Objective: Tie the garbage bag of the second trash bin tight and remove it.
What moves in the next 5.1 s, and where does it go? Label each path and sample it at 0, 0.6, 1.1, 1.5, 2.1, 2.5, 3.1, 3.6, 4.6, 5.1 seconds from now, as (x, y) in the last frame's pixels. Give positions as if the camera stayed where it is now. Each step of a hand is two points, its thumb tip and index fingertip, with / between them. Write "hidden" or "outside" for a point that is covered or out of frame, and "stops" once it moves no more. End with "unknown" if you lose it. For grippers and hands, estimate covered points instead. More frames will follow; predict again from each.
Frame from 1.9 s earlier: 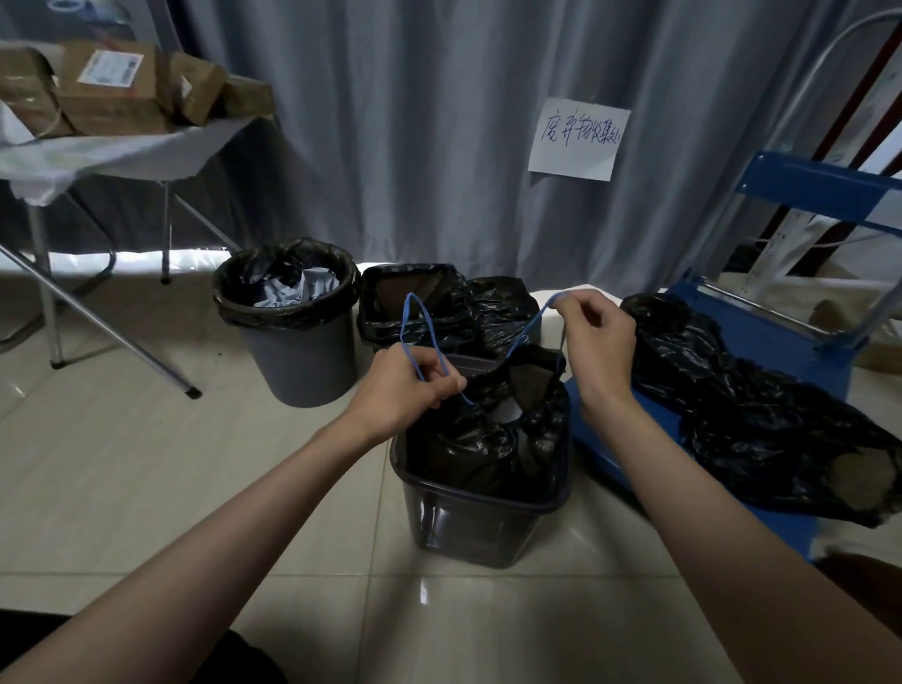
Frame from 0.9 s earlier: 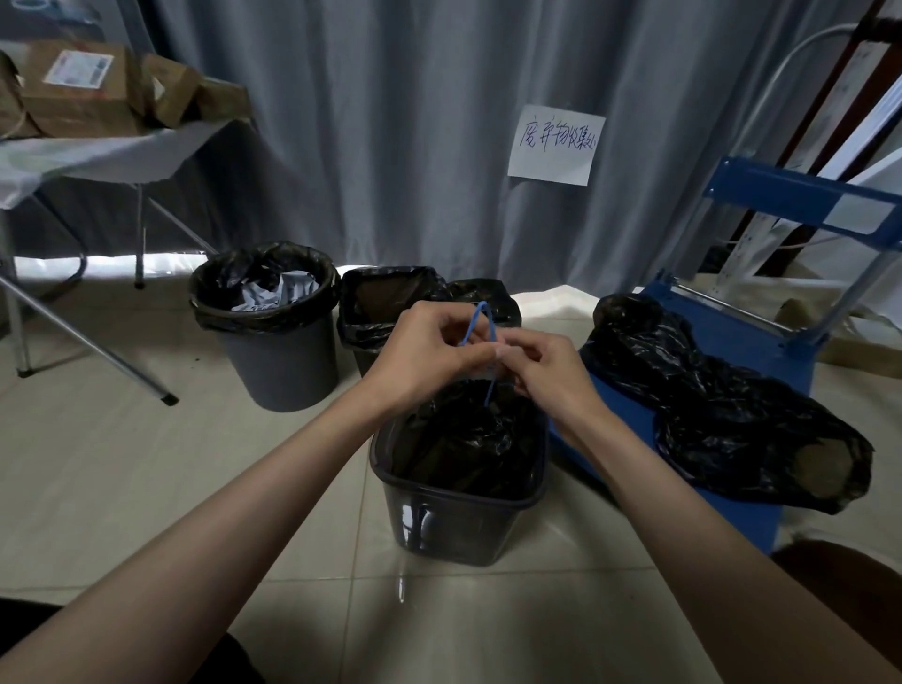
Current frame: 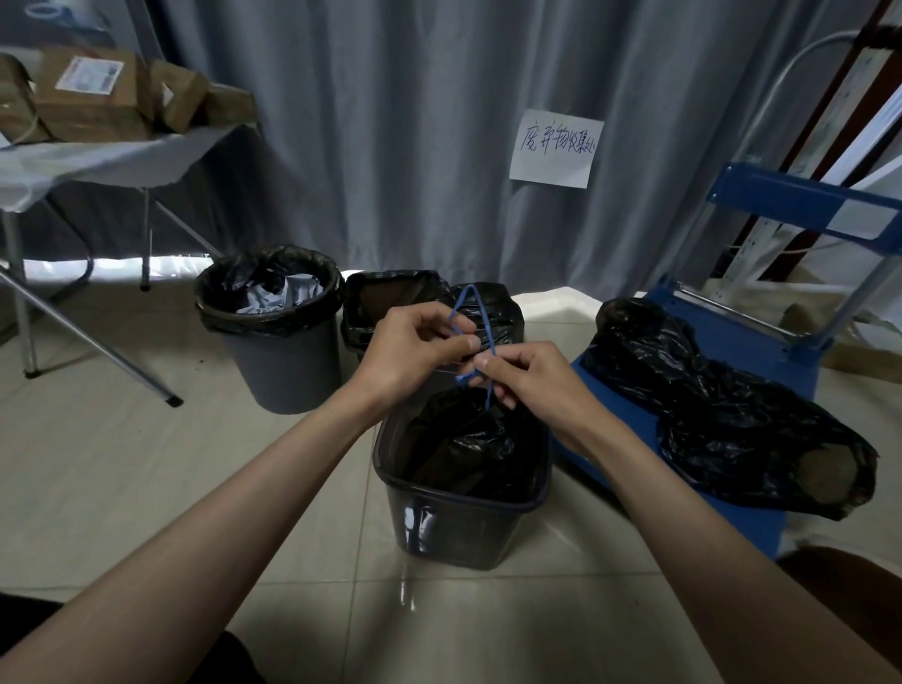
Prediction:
filled black garbage bag with blue drawstring: (469, 444) (470, 446) (474, 450) (484, 449) (490, 457) (483, 450) (476, 444) (471, 446) (481, 460) (485, 459)
left hand: (477, 342)/(471, 335) (467, 383)/(475, 378) (506, 384)/(482, 388) (495, 381)/(468, 386) (501, 387)/(492, 394) (482, 373)/(462, 379) (433, 343)/(431, 358) (410, 375)/(397, 384) (493, 416)/(479, 402) (471, 413)/(468, 385)
right hand: (476, 355)/(461, 366) (498, 346)/(488, 350) (494, 348)/(489, 355) (496, 345)/(490, 365) (495, 369)/(494, 379) (493, 341)/(501, 358) (543, 354)/(538, 360) (554, 406)/(563, 426) (498, 407)/(506, 420) (504, 419)/(507, 430)

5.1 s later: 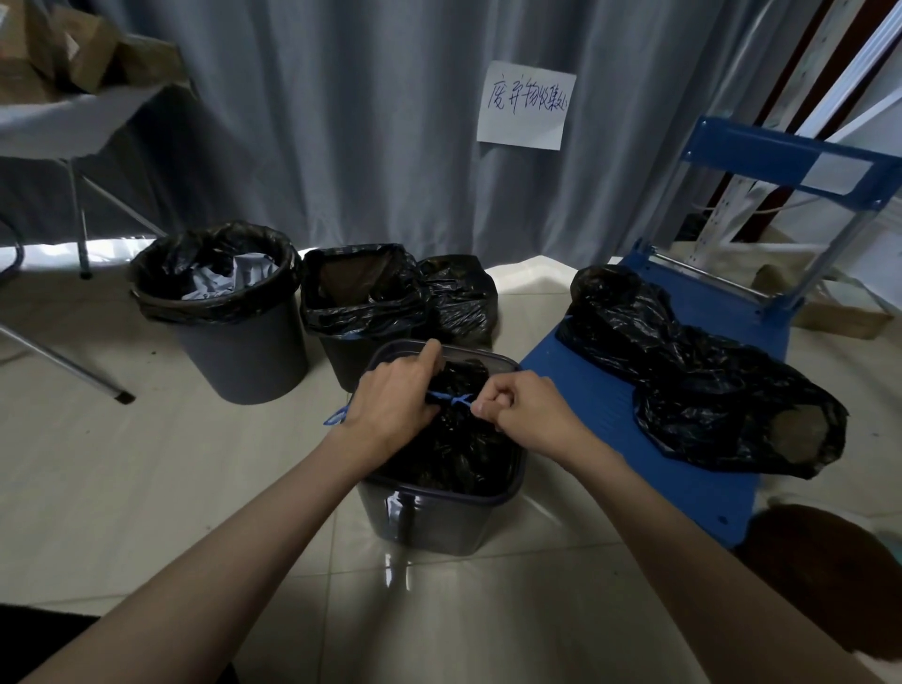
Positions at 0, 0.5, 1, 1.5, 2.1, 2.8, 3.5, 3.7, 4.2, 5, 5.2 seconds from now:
left hand: (438, 398)/(433, 368) (440, 387)/(439, 368) (460, 414)/(450, 400) (450, 396)/(431, 379) (463, 383)/(446, 356) (478, 395)/(467, 383) (476, 401)/(471, 403) (485, 403)/(467, 387) (496, 407)/(493, 396) (444, 384)/(455, 389) (442, 384)/(456, 389)
right hand: (472, 403)/(476, 414) (481, 402)/(480, 417) (476, 387)/(475, 408) (493, 350)/(457, 368) (471, 360)/(451, 364) (464, 369)/(463, 375) (487, 358)/(483, 377) (488, 359)/(484, 379) (481, 366)/(481, 384) (465, 398)/(465, 384) (457, 397)/(462, 387)

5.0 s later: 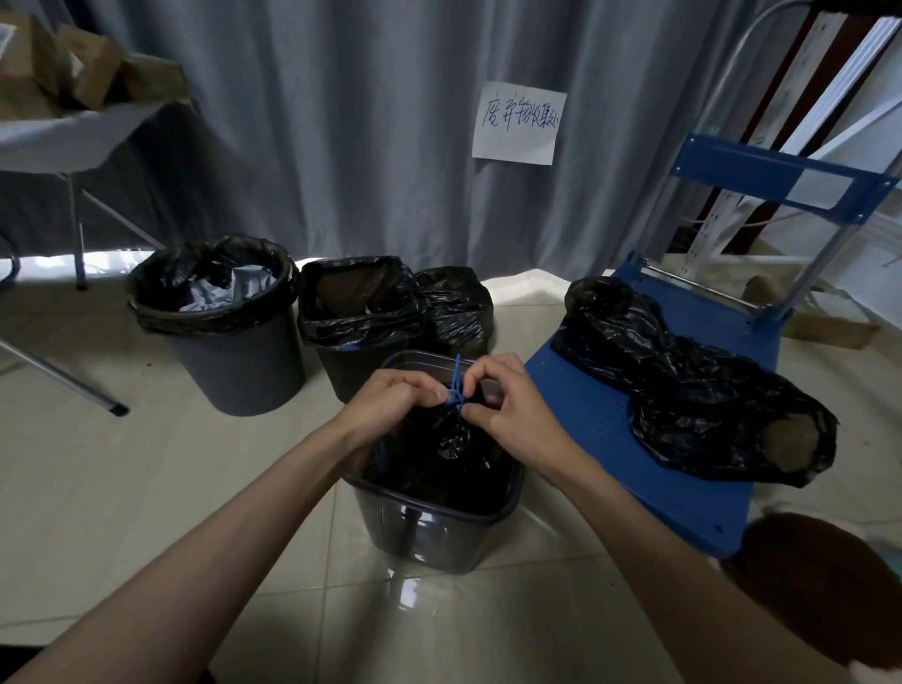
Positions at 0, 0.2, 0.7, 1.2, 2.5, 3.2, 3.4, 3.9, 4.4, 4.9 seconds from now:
left hand: (441, 394)/(452, 399) (440, 394)/(453, 399) (451, 395)/(455, 400) (441, 393)/(435, 397) (426, 395)/(418, 404) (422, 362)/(409, 376) (432, 351)/(421, 367) (438, 343)/(438, 344) (447, 355)/(442, 338) (454, 394)/(446, 389)
right hand: (462, 409)/(462, 395) (454, 407)/(459, 397) (455, 405)/(460, 404) (479, 428)/(481, 432) (464, 409)/(466, 418) (455, 369)/(438, 367) (450, 380)/(432, 381) (447, 399)/(460, 393) (448, 390)/(442, 388) (457, 381)/(457, 382)

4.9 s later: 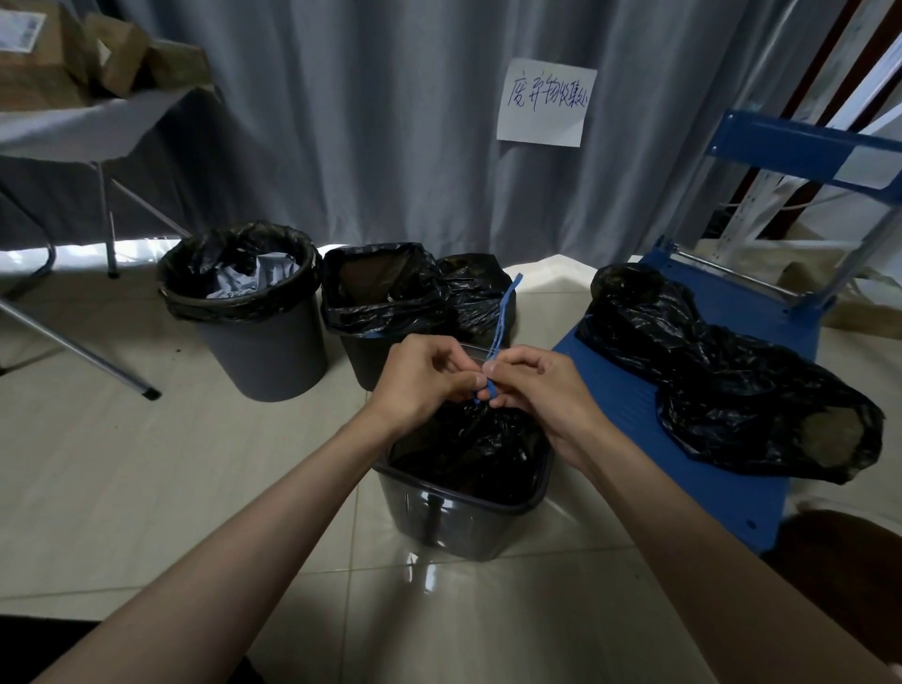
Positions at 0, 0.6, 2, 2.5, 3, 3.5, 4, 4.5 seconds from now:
left hand: (482, 382)/(473, 378) (467, 378)/(459, 370) (474, 373)/(486, 358) (460, 383)/(466, 392) (461, 378)/(469, 388) (471, 384)/(470, 378) (450, 369)/(454, 371) (454, 371)/(455, 375)
right hand: (485, 369)/(485, 370) (471, 392)/(467, 374) (482, 378)/(501, 364) (481, 386)/(488, 383) (465, 391)/(475, 383) (483, 389)/(486, 392) (489, 414)/(492, 416) (479, 433)/(485, 433)

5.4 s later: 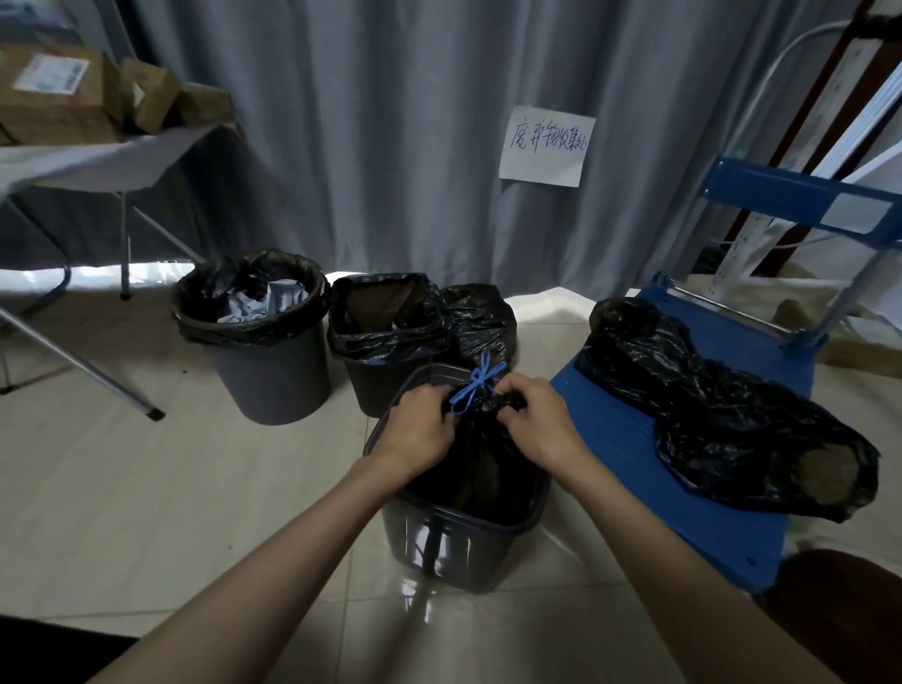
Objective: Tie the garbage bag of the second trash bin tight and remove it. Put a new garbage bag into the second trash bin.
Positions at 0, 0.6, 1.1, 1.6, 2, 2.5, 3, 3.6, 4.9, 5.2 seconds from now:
filled black garbage bag with blue drawstring: (475, 454) (495, 327) (541, 205) (519, 287) (508, 351) (541, 346) (525, 339) stops
empty black garbage bag: (640, 355) (640, 355) (640, 355) (640, 355) (640, 355) (640, 355) (655, 333) (698, 314) (496, 386) (437, 421)
left hand: (451, 412)/(462, 400) (473, 169)/(488, 159) (511, 100)/(533, 87) (509, 223)/(518, 221) (500, 330)/(510, 300) (547, 306)/(548, 288) (659, 396)/(656, 386) (723, 306)/(728, 296) (476, 314)/(470, 311) (438, 383)/(446, 328)
right hand: (498, 409)/(491, 400) (551, 161)/(544, 152) (579, 97)/(574, 82) (551, 238)/(545, 232) (532, 328)/(530, 313) (593, 329)/(584, 327) (728, 407)/(733, 400) (702, 331)/(710, 316) (480, 314)/(469, 319) (446, 366)/(435, 370)

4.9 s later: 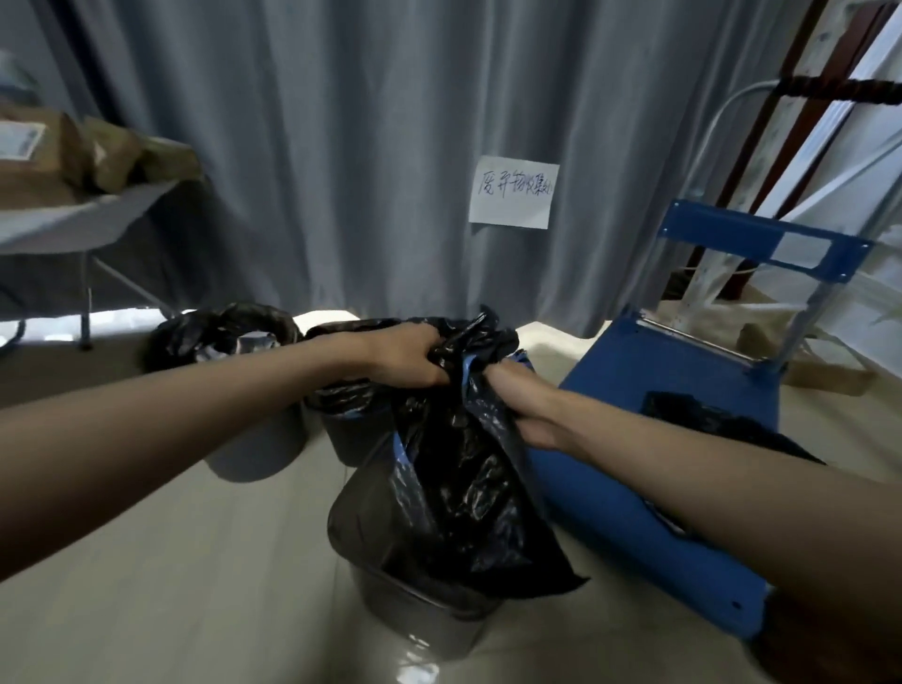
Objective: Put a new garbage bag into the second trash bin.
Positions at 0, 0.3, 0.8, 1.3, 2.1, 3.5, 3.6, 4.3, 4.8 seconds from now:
empty black garbage bag: (472, 465) (422, 499) (411, 541) (425, 536) (439, 525) (445, 505) (439, 506) (448, 505) (448, 474)
translucent gray rectangular trash bin: (416, 571) (416, 571) (416, 571) (416, 571) (416, 571) (416, 571) (416, 571) (428, 580) (421, 544)
left hand: (451, 379)/(445, 374) (414, 449)/(422, 388) (422, 525)/(440, 493) (446, 472)/(447, 458) (392, 459)/(386, 428) (391, 439)/(402, 440) (370, 479)/(401, 475) (353, 546)/(364, 498) (357, 505)/(378, 469)
right hand: (455, 378)/(444, 380) (423, 428)/(412, 430) (427, 441)/(446, 397) (438, 493)/(455, 452) (467, 464)/(491, 439) (497, 441)/(482, 443) (496, 461)/(485, 472) (524, 557)/(527, 537) (512, 545)/(512, 532)

